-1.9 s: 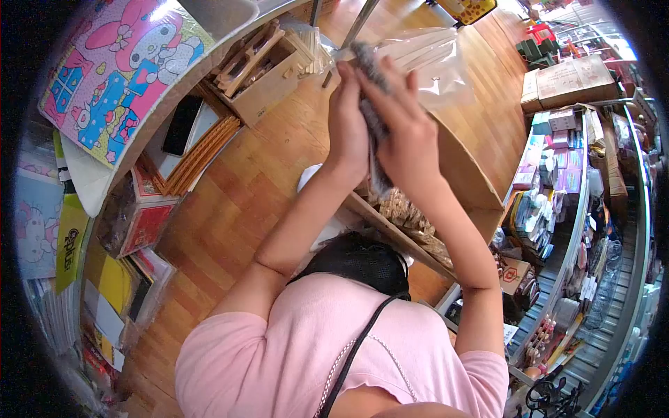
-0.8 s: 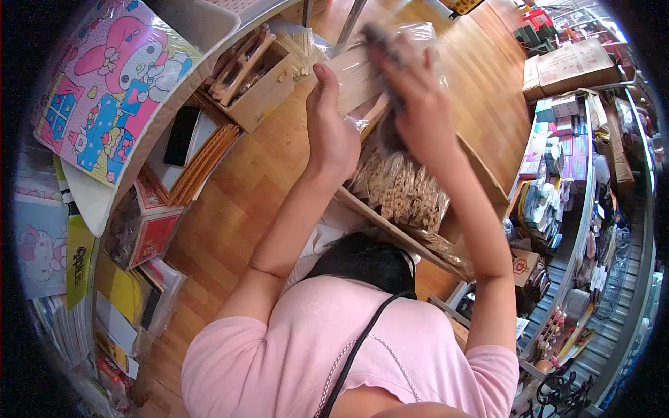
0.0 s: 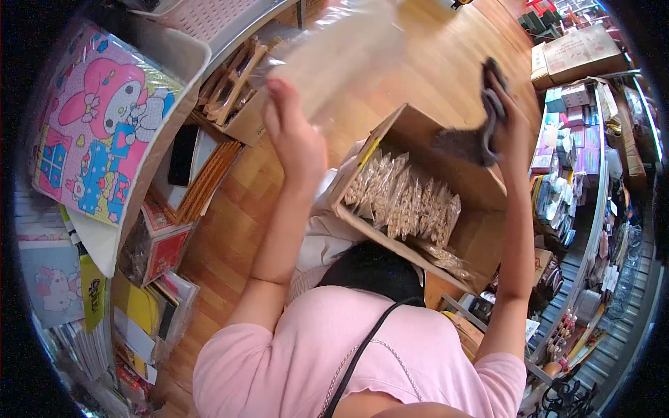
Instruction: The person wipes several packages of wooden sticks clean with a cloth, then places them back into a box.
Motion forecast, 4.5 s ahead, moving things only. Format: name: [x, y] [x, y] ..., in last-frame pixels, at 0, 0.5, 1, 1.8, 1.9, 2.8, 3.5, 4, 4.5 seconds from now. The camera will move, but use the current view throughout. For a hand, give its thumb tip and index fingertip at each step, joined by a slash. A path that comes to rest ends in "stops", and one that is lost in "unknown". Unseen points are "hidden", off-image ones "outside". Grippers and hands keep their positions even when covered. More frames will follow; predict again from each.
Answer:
gray cleaning cloth: [481, 127] [510, 195] [524, 224] [504, 264] [505, 266] [463, 270] [473, 143] [485, 125] [480, 124]
clear bag of wooden sticks: [329, 63] [300, 47] [313, 58] stops
clear bag of wooden sticks: hidden hidden hidden [420, 177] [421, 177] [443, 193] [444, 163] [446, 161] [441, 158]
left hand: [272, 78]/[291, 67] [309, 57]/[301, 43] [371, 24]/[382, 19] [440, 144]/[420, 138] [438, 134]/[418, 128] [381, 130]/[427, 135] [429, 140]/[454, 128] [405, 127]/[445, 113] [397, 135]/[429, 119]
right hand: [490, 104]/[492, 81] [522, 185]/[530, 154] [548, 199]/[558, 185] [532, 248]/[535, 240] [532, 251]/[536, 242] [487, 223]/[463, 209] [458, 148]/[479, 118] [472, 129]/[487, 111] [469, 121]/[476, 104]

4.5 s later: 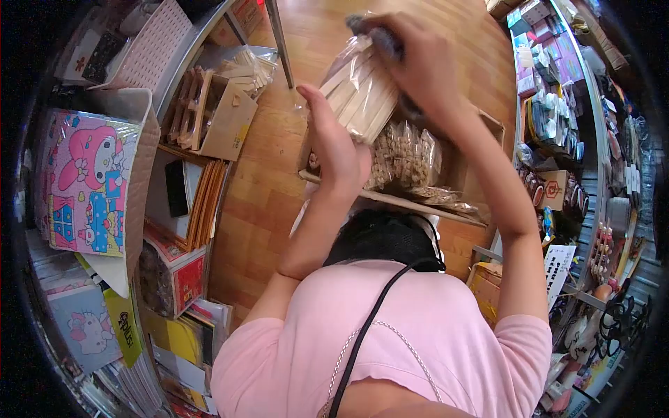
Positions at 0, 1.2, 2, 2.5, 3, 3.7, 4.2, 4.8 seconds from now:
gray cleaning cloth: [385, 44] [350, 103] [377, 106] [412, 96] [391, 160] [369, 117] [466, 74] [457, 77]
clear bag of wooden sticks: [358, 89] [356, 58] [346, 58] [342, 57] [373, 92] [436, 48] [402, 30] [400, 37]
left hand: [295, 85]/[336, 63] [282, 82]/[322, 58] [268, 80]/[315, 46] [260, 67]/[313, 40] [303, 24]/[339, 38] [333, 100]/[330, 93] [459, 89]/[471, 57] [457, 97]/[454, 55]
right hand: [373, 46]/[370, 29] [356, 109]/[339, 85] [371, 109]/[348, 74] [398, 95]/[391, 69] [427, 71]/[410, 73] [490, 65]/[455, 55] [470, 84]/[438, 67] [474, 86]/[436, 70]

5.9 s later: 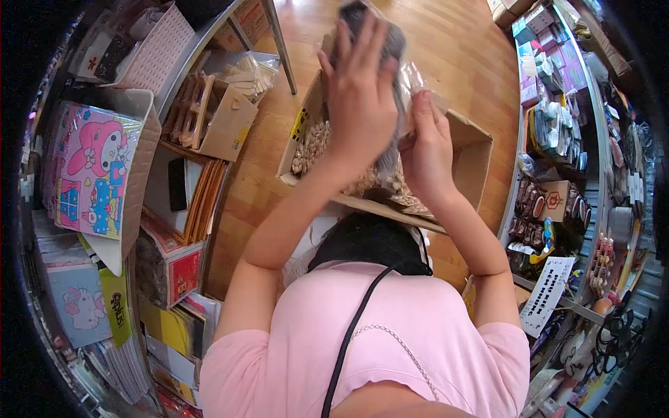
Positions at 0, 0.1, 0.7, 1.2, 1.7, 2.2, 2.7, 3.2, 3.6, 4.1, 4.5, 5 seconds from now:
gray cleaning cloth: [382, 52] [355, 68] [344, 64] [347, 67] [350, 68] [352, 29] [292, 26] [213, 34] [191, 62] [387, 81] [340, 36] [363, 35]
clear bag of wooden sticks: [397, 78] [376, 84] [365, 88] [366, 92] [364, 98] [377, 106] [318, 84] [312, 94] [343, 62] [345, 42] [337, 98] [359, 97]
left hand: [395, 63]/[387, 24] [356, 29]/[349, 0] [333, 17]/outside [333, 8]/outside [332, 6]/outside [388, 12]/outside [233, 7]/outside [170, 51]/[201, 16] [138, 84]/[158, 49] [402, 103]/[400, 70] [353, 6]/outside [381, 37]/[384, 12]
right hand: [418, 95]/[397, 91] [410, 100]/[387, 91] [398, 104]/[376, 96] [398, 101]/[373, 110] [401, 98]/[366, 113] [407, 88]/[369, 87] [365, 135]/[350, 81] [378, 103]/[351, 107] [384, 100]/[364, 92] [394, 106]/[376, 88] [365, 125]/[355, 100] [384, 104]/[365, 88]

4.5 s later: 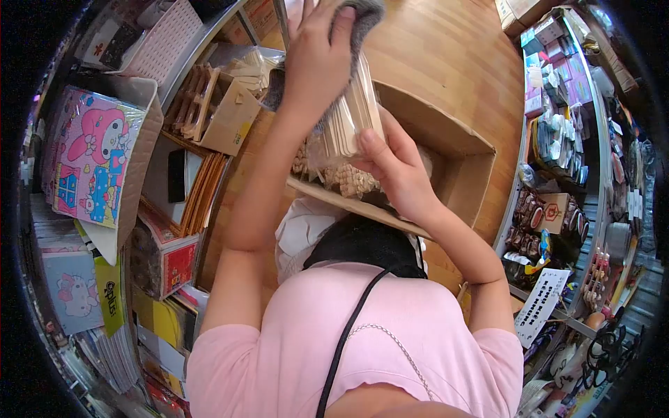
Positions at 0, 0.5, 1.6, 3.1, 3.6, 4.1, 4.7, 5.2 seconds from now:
gray cleaning cloth: [350, 37] [373, 36] [340, 20] [402, 78] [340, 37] [242, 70] [244, 136] [288, 94]
clear bag of wooden sticks: [343, 99] [365, 99] [340, 95] [368, 42] [361, 89] [333, 92] [316, 92] [267, 54]
left hand: [365, 7]/outside [391, 40]/[395, 15] [338, 14]/[343, 9] [386, 118]/[407, 87] [357, 38]/[349, 8] [234, 42]/[244, 36] [262, 85]/[275, 95] [261, 80]/[271, 80]
right hand: [369, 128]/[360, 102] [390, 108]/[371, 90] [373, 120]/[359, 104] [453, 82]/[405, 66] [388, 105]/[355, 102] [401, 113]/[381, 127] [397, 97]/[392, 87] [424, 77]/[429, 63]

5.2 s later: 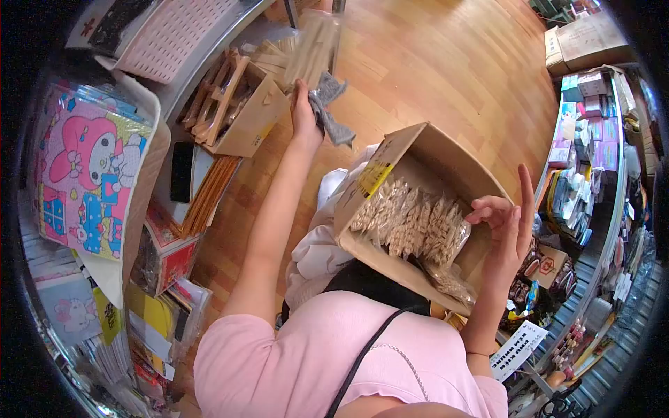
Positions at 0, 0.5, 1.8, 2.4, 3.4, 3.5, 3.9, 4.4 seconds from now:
gray cleaning cloth: [329, 107] [323, 80] [292, 160] [278, 174] [284, 174] stops
clear bag of wooden sticks: [314, 50] [290, 50] [296, 74] stops
clear bag of wooden sticks: hidden hidden hidden hidden [408, 254] [410, 255] [410, 261] [416, 267]
left hand: [301, 83]/[311, 83] [280, 65]/[301, 54] [275, 136]/[279, 124] [258, 153]/[262, 138] stops
right hand: [519, 203]/[522, 168] [520, 192]/[520, 163] [433, 233]/[432, 217] [416, 219]/[417, 204] [407, 267]/[409, 236] [407, 272]/[409, 239] [402, 281]/[418, 243] [421, 275]/[426, 256]

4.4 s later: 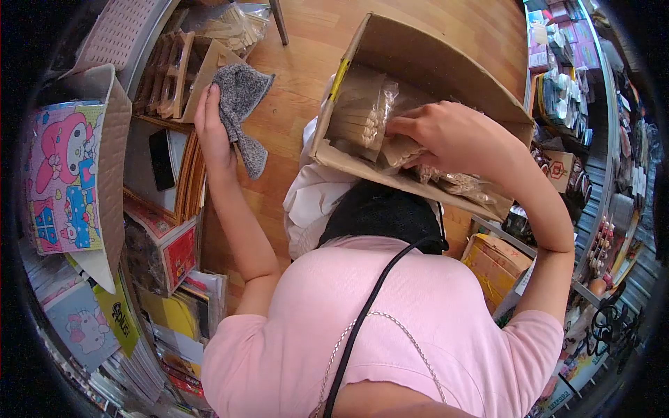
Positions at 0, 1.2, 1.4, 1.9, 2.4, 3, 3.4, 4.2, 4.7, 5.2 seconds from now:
gray cleaning cloth: [241, 104] [187, 29] [188, 8] outside [374, 23] [326, 21] [465, 32] outside outside outside
clear bag of wooden sticks: [402, 149] [407, 17] [403, 29] [399, 64] [428, 58] [419, 45] [399, 4] [424, 72] [419, 76] [434, 85]
left hand: [213, 86]/[218, 80] [125, 47]/[139, 28] [111, 44]/[121, 33] outside [415, 67]/[404, 5] [363, 38]/[353, 11] [466, 86]/[496, 47] [389, 8]/outside outside [417, 3]/outside
right hand: [411, 158]/[409, 136] [481, 29]/[437, 18] [464, 38]/[421, 28] [448, 52]/[405, 41] [477, 49]/[432, 24] [476, 56]/[438, 39] [495, 65]/[456, 37] [479, 83]/[432, 38] [485, 97]/[435, 50] [464, 95]/[418, 65]

